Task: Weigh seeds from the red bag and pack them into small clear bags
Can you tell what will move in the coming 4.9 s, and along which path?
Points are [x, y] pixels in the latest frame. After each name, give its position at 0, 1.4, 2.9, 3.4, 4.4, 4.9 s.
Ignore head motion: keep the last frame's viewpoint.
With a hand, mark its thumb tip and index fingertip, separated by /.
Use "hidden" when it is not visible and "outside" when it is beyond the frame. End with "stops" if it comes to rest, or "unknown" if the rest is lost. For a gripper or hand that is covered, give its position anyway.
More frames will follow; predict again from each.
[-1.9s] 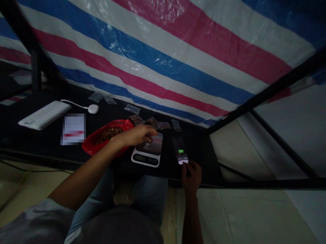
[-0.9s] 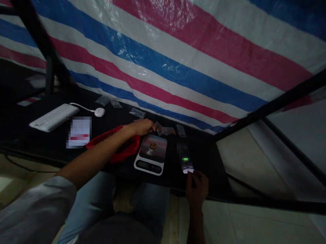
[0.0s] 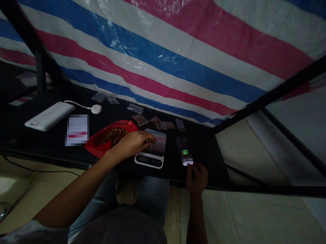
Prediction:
small clear zip bag: [168, 125] [172, 124] [124, 137] [130, 139] [133, 140] [133, 140]
small clear measuring cup: [153, 142] [153, 142] [153, 142] [153, 142] [140, 138] [149, 134]
left hand: [150, 143]/[154, 143] [167, 122]/[168, 124] [132, 140]/[127, 141] [135, 145]/[134, 130] [139, 146]/[137, 127] [137, 144]/[136, 135]
right hand: [188, 166]/[189, 164] [189, 166]/[189, 165] [188, 167]/[188, 166] [155, 148]/[159, 139] [140, 141]/[135, 140] [145, 138]/[137, 128]

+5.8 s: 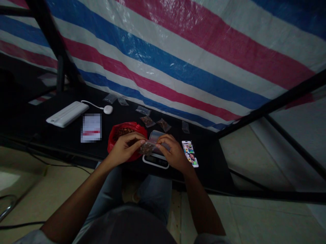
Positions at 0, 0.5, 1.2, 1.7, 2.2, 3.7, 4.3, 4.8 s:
small clear zip bag: [149, 147] [147, 150] [147, 149] [172, 119] [175, 122] stops
left hand: [145, 141]/[145, 144] [145, 143]/[146, 145] [141, 141]/[138, 144] [172, 114]/[170, 116] [137, 140]/[140, 141] [147, 136]/[151, 138] [163, 140]/[166, 143] [162, 141]/[167, 141]
right hand: [157, 144]/[157, 147] [154, 149]/[154, 149] [172, 155]/[171, 157] [192, 172]/[194, 166] stops

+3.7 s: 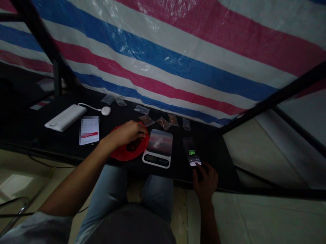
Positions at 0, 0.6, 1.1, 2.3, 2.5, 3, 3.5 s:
left hand: [145, 136]/[149, 138] [162, 140]/[165, 142] [161, 140]/[167, 140] [153, 145]/[155, 147] [154, 147]/[157, 149] [157, 137]/[161, 138] [137, 144]/[143, 140]

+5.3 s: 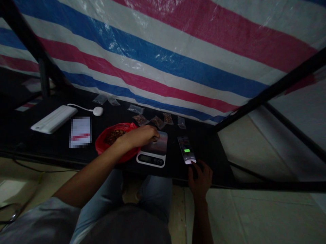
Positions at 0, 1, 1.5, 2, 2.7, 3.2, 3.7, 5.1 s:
red plastic bag of seeds: [116, 140] [116, 140] [116, 140] [116, 140] [116, 140] [102, 147] [106, 143] [107, 147]
left hand: [155, 139]/[158, 143] [122, 138]/[127, 137] [122, 140]/[127, 140] [123, 136]/[128, 138] [154, 140]/[157, 142] [123, 125]/[126, 122] unknown
right hand: [190, 167]/[192, 162] [193, 160]/[196, 155] [201, 153]/[200, 151] [180, 151]/[189, 148] [191, 153]/[194, 150] [143, 148]/[134, 147] [131, 131]/[133, 118] [121, 142]/[117, 141]

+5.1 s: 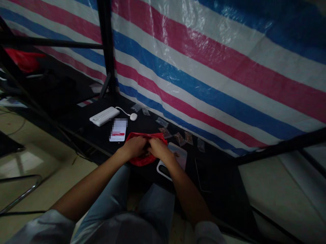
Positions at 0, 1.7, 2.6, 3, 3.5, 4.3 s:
left hand: [144, 150]/[147, 144] [153, 147]/[156, 149] [179, 154]/[182, 154] [179, 153]/[185, 153] [178, 152]/[182, 155] [181, 152]/[187, 154]
right hand: [149, 148]/[145, 145] [178, 155]/[175, 155] [180, 155]/[179, 154] [207, 165]/[206, 167] [206, 181]/[211, 183] [206, 177]/[211, 183]

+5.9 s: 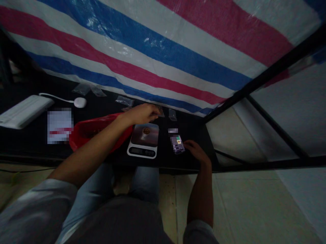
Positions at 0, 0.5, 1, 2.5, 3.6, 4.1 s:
small clear zip bag: [173, 115] [173, 115] [173, 115] [172, 96] [122, 131] [129, 130]
small clear measuring cup: [146, 132] [146, 132] [146, 132] [146, 132] [148, 132] [141, 128]
left hand: [157, 117]/[160, 117] [161, 120]/[166, 119] [159, 117]/[161, 119] [161, 98]/[165, 98] [124, 137]/[128, 124] [133, 136]/[132, 117]
right hand: [184, 144]/[182, 145] [183, 145]/[182, 144] [182, 144]/[182, 144] [183, 148]/[182, 143] [145, 135]/[145, 130] [137, 134]/[132, 127]

